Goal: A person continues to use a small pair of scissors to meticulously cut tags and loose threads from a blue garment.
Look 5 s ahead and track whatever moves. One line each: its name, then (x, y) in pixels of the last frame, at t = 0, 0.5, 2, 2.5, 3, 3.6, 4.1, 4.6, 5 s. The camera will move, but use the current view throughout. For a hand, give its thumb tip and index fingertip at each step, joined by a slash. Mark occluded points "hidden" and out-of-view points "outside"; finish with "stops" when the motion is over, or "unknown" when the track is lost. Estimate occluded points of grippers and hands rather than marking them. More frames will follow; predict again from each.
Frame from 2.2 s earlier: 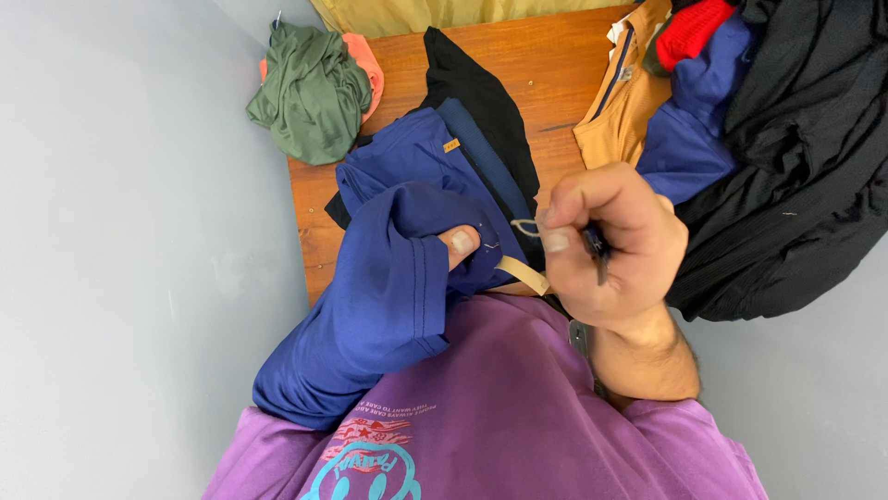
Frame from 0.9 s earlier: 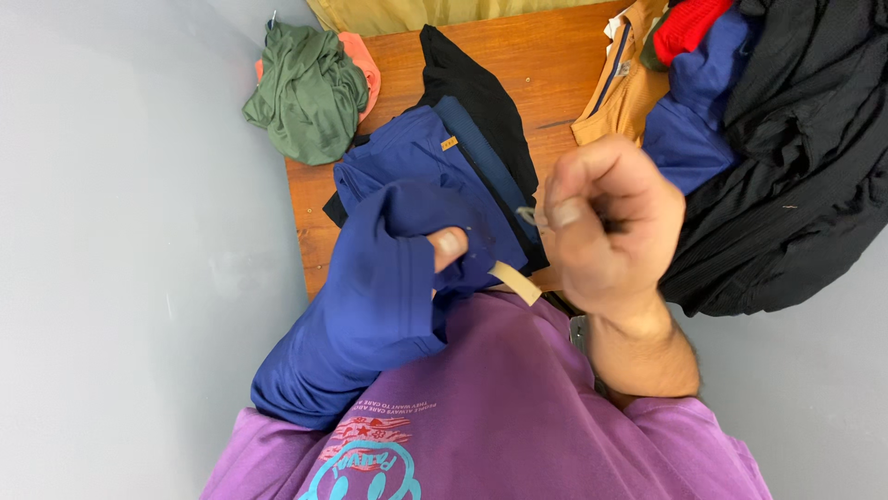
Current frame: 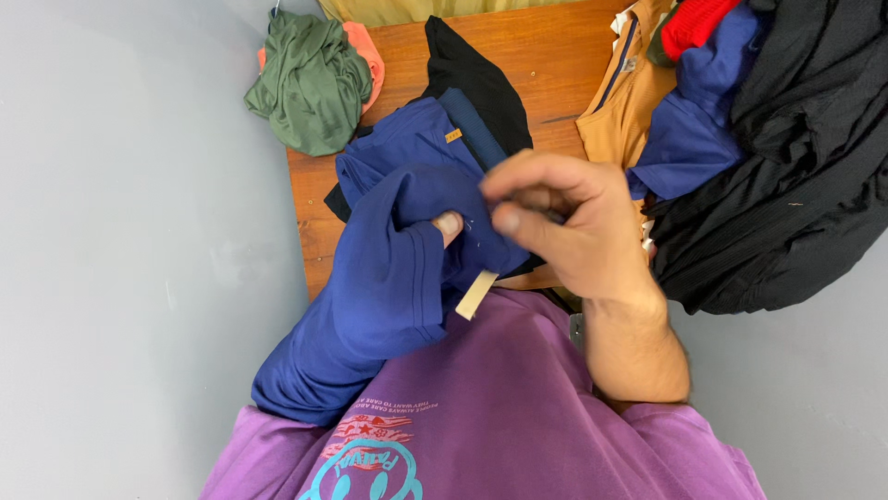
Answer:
blue garment: (377, 285) (376, 280) (380, 283) (378, 299) (357, 304) (349, 310) (353, 308) (373, 288) (367, 295)
small thread scissors: (554, 215) (533, 184) (548, 190) (549, 208) (765, 205) (564, 269) (558, 217) (540, 203) (513, 220)
tan garment tag: (476, 294) (518, 273) (453, 301) (448, 308) (504, 275) (495, 269) (507, 215) (483, 209) (458, 226)
left hand: (455, 220)/(471, 219) (452, 220)/(456, 232) (463, 236)/(451, 213) (453, 248)/(426, 240) (430, 246)/(428, 242) (403, 292)/(397, 259) (404, 186)/(440, 162) (438, 229)/(419, 238) (439, 256)/(412, 238)
right hand: (496, 223)/(491, 201) (481, 204)/(481, 207) (497, 201)/(518, 189) (498, 209)/(525, 200) (835, 254)/(710, 223) (491, 259)/(498, 250) (489, 223)/(495, 213) (471, 211)/(489, 187) (451, 229)/(474, 210)

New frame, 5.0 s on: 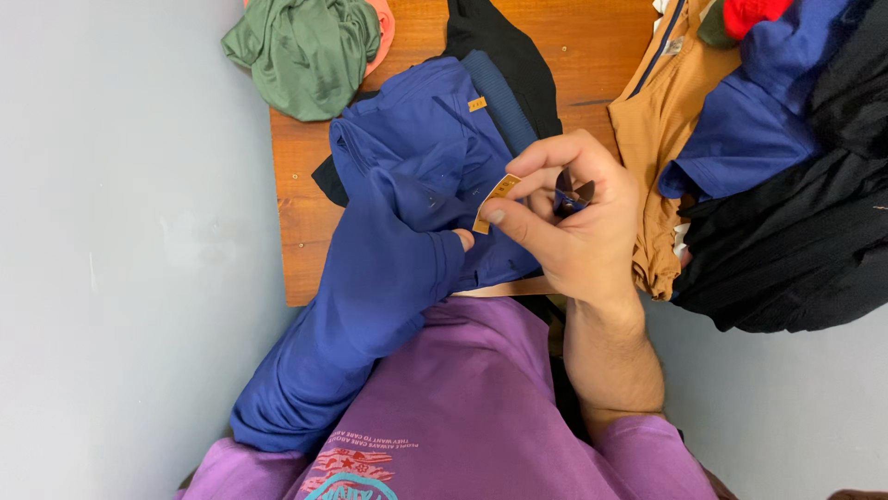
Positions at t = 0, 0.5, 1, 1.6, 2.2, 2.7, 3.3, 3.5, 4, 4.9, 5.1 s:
blue garment: (368, 285) (374, 292) (381, 290) (379, 306) (346, 309) (336, 330) (358, 311) (363, 328) (381, 350) (370, 370) (366, 372)
small thread scissors: (570, 196) (564, 236) (597, 235) (619, 247) (643, 203) (638, 187) (669, 173) (671, 160) (731, 229) (631, 269) (624, 268)
tan garment tag: (495, 201) (480, 199) (502, 210) (528, 213) (483, 128) hidden hidden hidden hidden hidden hidden
left hand: (461, 241)/(428, 217) (472, 229)/(455, 240) (473, 236)/(465, 242) (448, 245)/(446, 258) (403, 197)/(535, 187) (120, 77)/(450, 96) (572, 262)/(568, 246) (564, 270)/(567, 265) (548, 257)/(542, 239) (583, 295)/(576, 262) (580, 302)/(573, 269)
right hand: (485, 206)/(520, 181) (480, 255)/(500, 218) (508, 241)/(521, 229) (536, 250)/(553, 239) (572, 234)/(568, 166) (577, 200)/(592, 233) (590, 208)/(606, 244) (566, 206)/(576, 204) (638, 222)/(637, 165) (616, 301)/(628, 254) (612, 296)/(625, 257)

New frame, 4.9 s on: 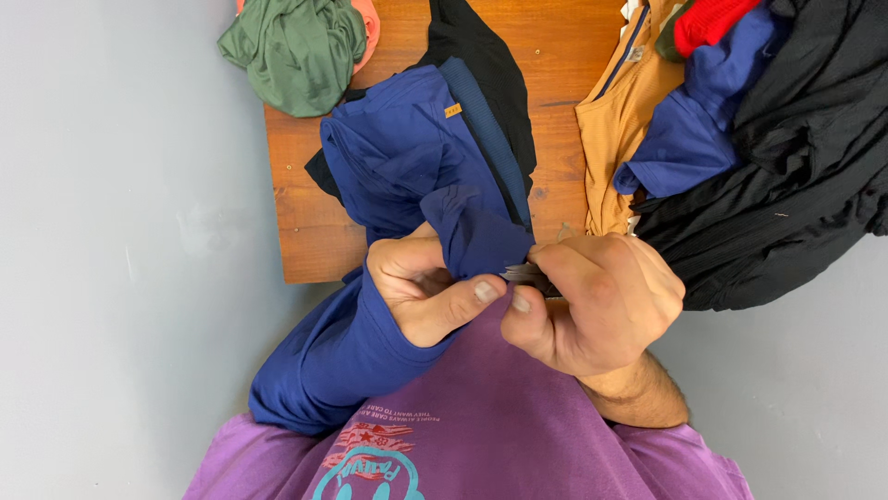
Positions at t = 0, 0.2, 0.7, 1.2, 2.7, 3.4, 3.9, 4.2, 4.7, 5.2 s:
blue garment: (354, 340) (352, 342) (351, 346) (357, 344) (310, 345) (315, 363) (306, 370) (319, 351) (315, 348) (316, 344)
small thread scissors: (530, 275) (527, 274) (529, 274) (541, 276) hidden (509, 351) (590, 298) (575, 291) (583, 257) (572, 296)
tan garment tag: hidden hidden hidden hidden (461, 226) (440, 239) (487, 260) (480, 234) (480, 233) (504, 253)
left hand: (500, 292)/(497, 269) (499, 295)/(496, 272) (495, 287)/(495, 289) (493, 281)/(490, 289) (444, 267)/(457, 293) (424, 266)/(466, 268) (484, 291)/(494, 295) (500, 275)/(492, 249) (510, 274)/(500, 258) (513, 285)/(522, 277)
right hand: (516, 297)/(532, 264) (515, 294)/(531, 265) (526, 292)/(536, 264) (532, 294)/(551, 255) (540, 231)/(510, 238) (499, 310)/(468, 310) (512, 297)/(528, 271) (496, 289)/(510, 266) (545, 276)/(542, 238) (541, 275)/(535, 281)

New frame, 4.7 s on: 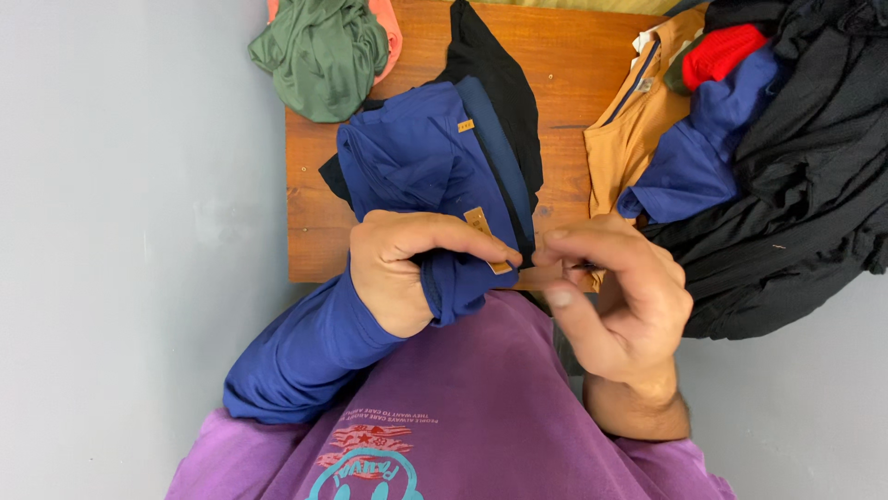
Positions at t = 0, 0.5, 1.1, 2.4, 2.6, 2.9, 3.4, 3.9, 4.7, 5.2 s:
blue garment: (322, 337) (324, 333) (320, 341) (318, 355) (316, 356) (316, 353) (315, 353) (310, 354) (312, 362) (308, 364)
small thread scissors: (583, 269) (570, 306) (559, 325) (561, 313) (562, 311) (578, 284) (562, 303) (572, 295) (549, 295) (498, 305)
tan garment tag: (487, 240) (508, 261) (499, 262) (499, 245) (502, 245) (505, 249) (503, 250) (494, 257) (481, 251) (488, 269)
left hand: (513, 282)/(504, 265) (515, 291)/(524, 283) (510, 296)/(522, 286) (502, 296)/(508, 259) (499, 278)/(507, 259) (498, 276)/(510, 270) (509, 290)/(510, 275) (496, 297)/(494, 283) (468, 291)/(468, 279) (471, 322)/(476, 303)
right hand: (545, 285)/(545, 249) (542, 285)/(536, 290) (531, 273)/(528, 296) (509, 279)/(523, 276) (506, 278)/(521, 273) (510, 288)/(524, 269) (517, 273)/(527, 280) (495, 299)/(512, 280) (518, 330)/(526, 270) (505, 327)/(515, 280)

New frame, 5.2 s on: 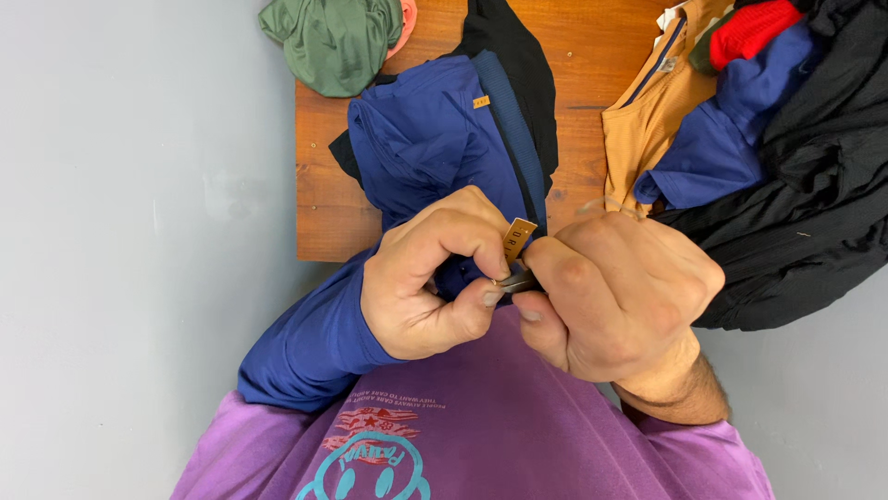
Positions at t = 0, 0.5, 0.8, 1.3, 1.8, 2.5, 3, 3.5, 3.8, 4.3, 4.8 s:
tan garment tag: (515, 243) (510, 243) (504, 240) (507, 245) (505, 243) (504, 249) (507, 254) (504, 250) (498, 250) stops
right hand: (531, 304)/(539, 257) (532, 302)/(542, 260) (526, 300)/(543, 260) (525, 297)/(544, 265) (534, 304)/(551, 268) (526, 309)/(546, 270) (529, 316)/(547, 275) (536, 309)/(552, 267) (529, 313)/(549, 274) stops

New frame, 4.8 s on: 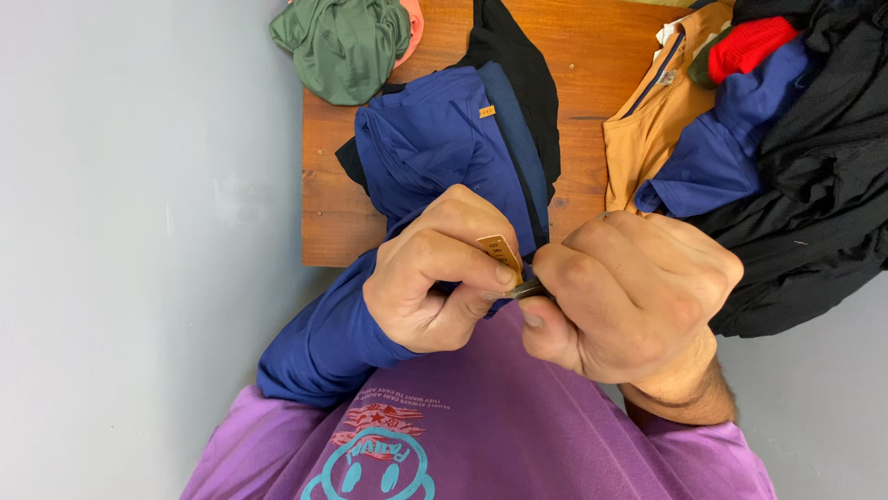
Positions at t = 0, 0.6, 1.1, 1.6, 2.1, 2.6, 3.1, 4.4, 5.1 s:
small thread scissors: (527, 289) (524, 286) (532, 289) (520, 285) (510, 285) (499, 286) (504, 285) (515, 282) (520, 286)
tan garment tag: (502, 254) (496, 258) (497, 259) (503, 250) (498, 250) (482, 253) (487, 254) (500, 249) (502, 254)
left hand: (503, 288)/(503, 286) (499, 290)/(500, 286) (493, 286)/(498, 287) (486, 291)/(493, 284) (488, 291)/(490, 286) (481, 291)/(474, 284) (481, 291)/(480, 286) (492, 287)/(493, 282) (491, 290)/(494, 284)
right hand: (535, 311)/(552, 276) (529, 307)/(554, 280) (539, 311)/(555, 279) (524, 309)/(544, 273) (515, 307)/(541, 275) (506, 310)/(533, 278) (513, 303)/(540, 282) (524, 303)/(553, 278) (526, 303)/(555, 279)

